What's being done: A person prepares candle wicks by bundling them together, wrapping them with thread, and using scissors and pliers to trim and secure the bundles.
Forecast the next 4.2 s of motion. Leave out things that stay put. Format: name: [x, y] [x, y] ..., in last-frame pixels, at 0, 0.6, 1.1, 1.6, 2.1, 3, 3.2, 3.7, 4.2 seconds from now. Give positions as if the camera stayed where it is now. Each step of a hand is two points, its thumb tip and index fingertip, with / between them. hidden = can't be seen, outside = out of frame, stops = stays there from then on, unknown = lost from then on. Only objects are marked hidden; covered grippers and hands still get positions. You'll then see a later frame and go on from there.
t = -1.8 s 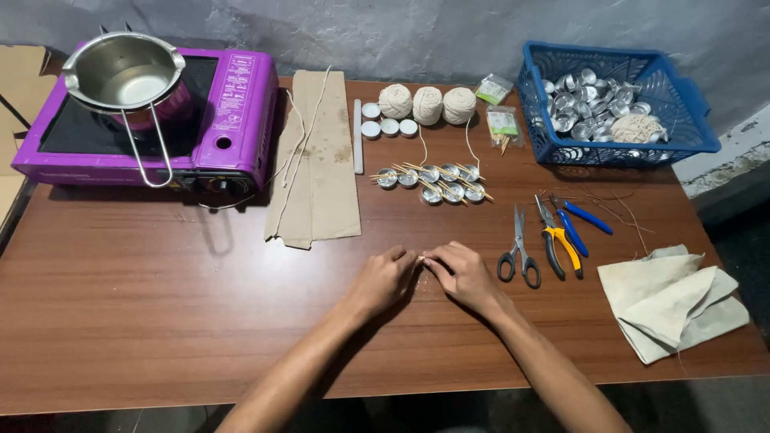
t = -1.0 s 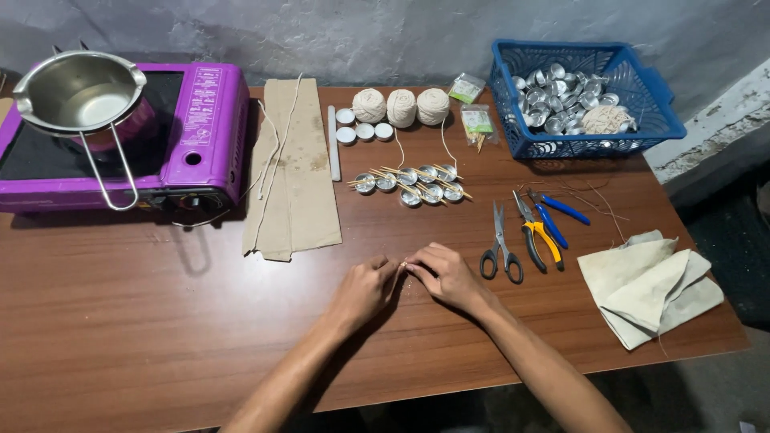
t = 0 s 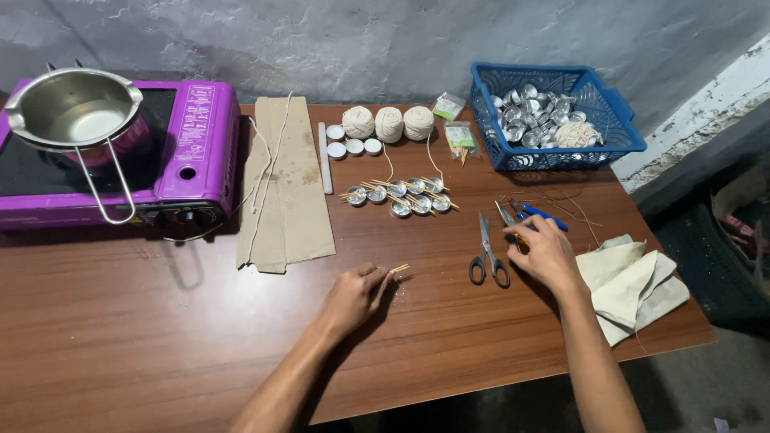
thin copper wire piece: hidden [525, 213] [546, 211] [569, 191] [583, 162] [403, 279] [410, 284] stops
right hand: [511, 248]/[509, 235] [521, 221]/[522, 223] [544, 211]/[544, 211] [574, 189]/[574, 188] [588, 162]/[585, 157] [396, 279]/[397, 263] [398, 282]/[396, 270] [412, 284]/[401, 269] [406, 284]/[396, 269]

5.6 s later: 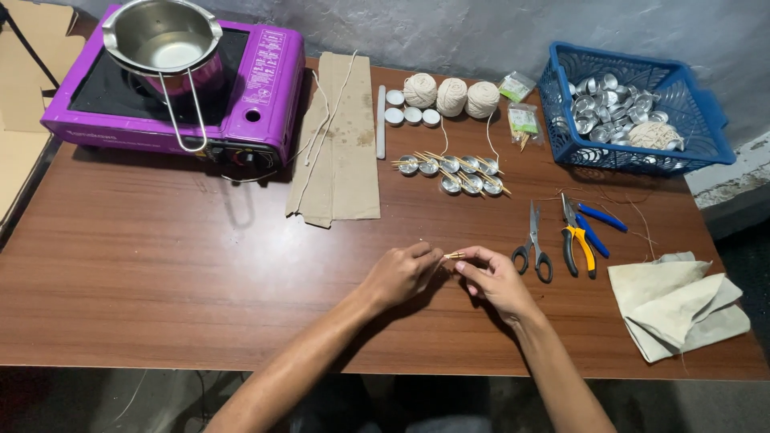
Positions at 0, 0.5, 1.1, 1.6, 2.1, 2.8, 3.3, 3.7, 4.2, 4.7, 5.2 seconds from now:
small bundle of toothpicks with wick: [452, 256] [455, 257] [455, 260] [453, 267] [451, 266] [450, 259] [454, 264] stops
left hand: [436, 262]/[441, 259] [438, 266]/[443, 264] [438, 267]/[443, 266] [433, 271]/[435, 273] [437, 272]/[438, 272] [438, 266]/[441, 266] [442, 266]/[447, 270] [444, 270]/[448, 271] [442, 271]/[449, 274] [442, 275]/[446, 279] [443, 275]/[440, 280]

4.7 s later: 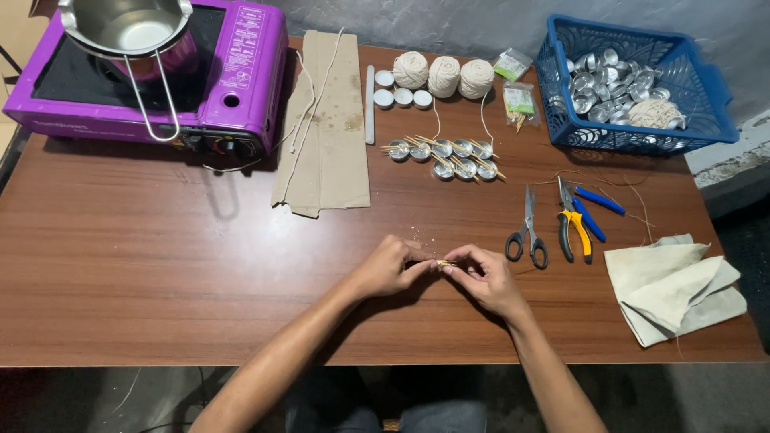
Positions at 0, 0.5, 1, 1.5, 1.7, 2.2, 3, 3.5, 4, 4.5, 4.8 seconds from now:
right hand: [449, 270]/[447, 260] [447, 259]/[443, 253] [445, 262]/[445, 260] [447, 266]/[449, 265] [449, 267]/[448, 266] [450, 266]/[455, 266] [456, 267]/[460, 273] [459, 269]/[461, 280] [460, 265]/[460, 272] [458, 267]/[461, 276] [459, 263]/[458, 266]

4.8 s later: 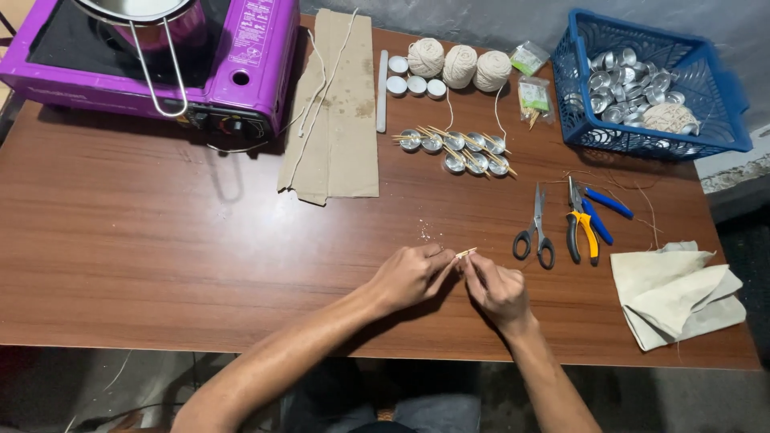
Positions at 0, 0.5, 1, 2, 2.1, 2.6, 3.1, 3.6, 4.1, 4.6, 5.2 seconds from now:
left hand: [452, 266]/[450, 268] [452, 265]/[446, 269] [448, 264]/[444, 266] [448, 261]/[450, 261] [448, 262]/[449, 262] [451, 263]/[450, 263] [449, 252]/[455, 250] [448, 248]/[455, 249] [448, 270]/[458, 274] [452, 258]/[458, 264] [449, 265]/[457, 265]
right hand: [467, 258]/[467, 261] [466, 261]/[466, 258] [467, 262]/[462, 260] [476, 259]/[464, 252] [478, 260]/[463, 253] [474, 258]/[464, 250] [465, 254]/[463, 244] [462, 260]/[459, 260] [465, 255]/[460, 255] [465, 266]/[465, 270] [473, 257]/[471, 256]

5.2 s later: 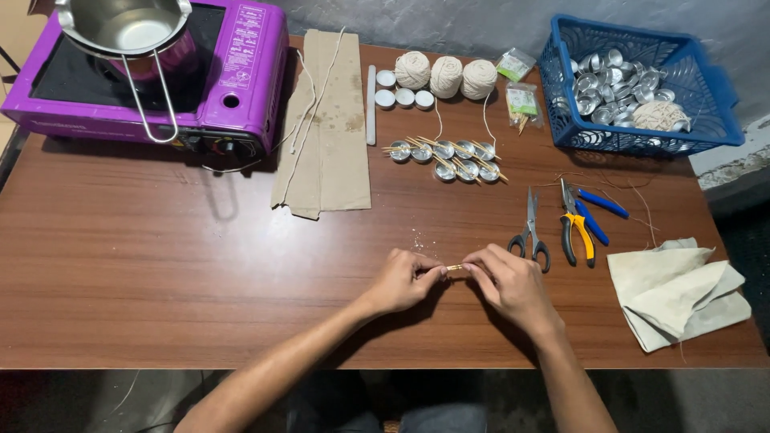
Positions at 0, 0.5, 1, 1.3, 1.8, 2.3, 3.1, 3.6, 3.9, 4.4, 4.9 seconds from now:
thin copper wire piece: [463, 266] [463, 256] [461, 252] [459, 250] [460, 250] [460, 249] [460, 254] [460, 253] [461, 253] [459, 254] hidden
blue-handled wire cutters: [591, 208] [591, 208] [591, 208] [591, 208] [590, 202] [631, 213] [497, 272] [494, 273] [494, 272] [488, 272] [490, 277]
right hand: [466, 265]/[464, 263] [466, 252]/[465, 248] [588, 242]/[605, 236] [561, 246]/[574, 239] [592, 226]/[593, 210] [630, 221]/[634, 228] [490, 276]/[516, 283] [485, 277]/[510, 284] [487, 276]/[510, 281] [480, 272]/[505, 279] [482, 280]/[505, 290]

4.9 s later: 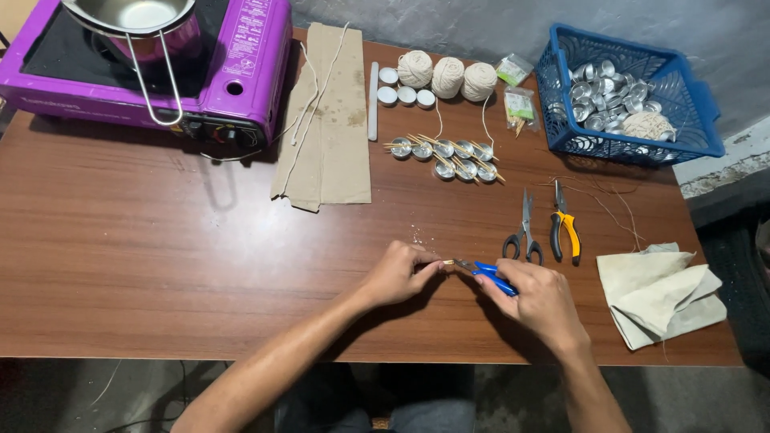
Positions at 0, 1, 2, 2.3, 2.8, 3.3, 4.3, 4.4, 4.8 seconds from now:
blue-handled wire cutters: [490, 274] [592, 215] [598, 219] stops
yellow and black needle-nose pliers: [563, 221] [563, 221] [563, 221] [563, 221] [563, 221] [560, 218] [480, 304] [475, 305] [468, 298]
right hand: [479, 278]/[500, 289] [582, 222]/[594, 228] [455, 264]/[452, 258] [455, 263]/[449, 261] [539, 230]/[541, 233] [549, 230]/[564, 232] [488, 317]/[457, 319] [482, 317]/[451, 320] [478, 307]/[455, 326]

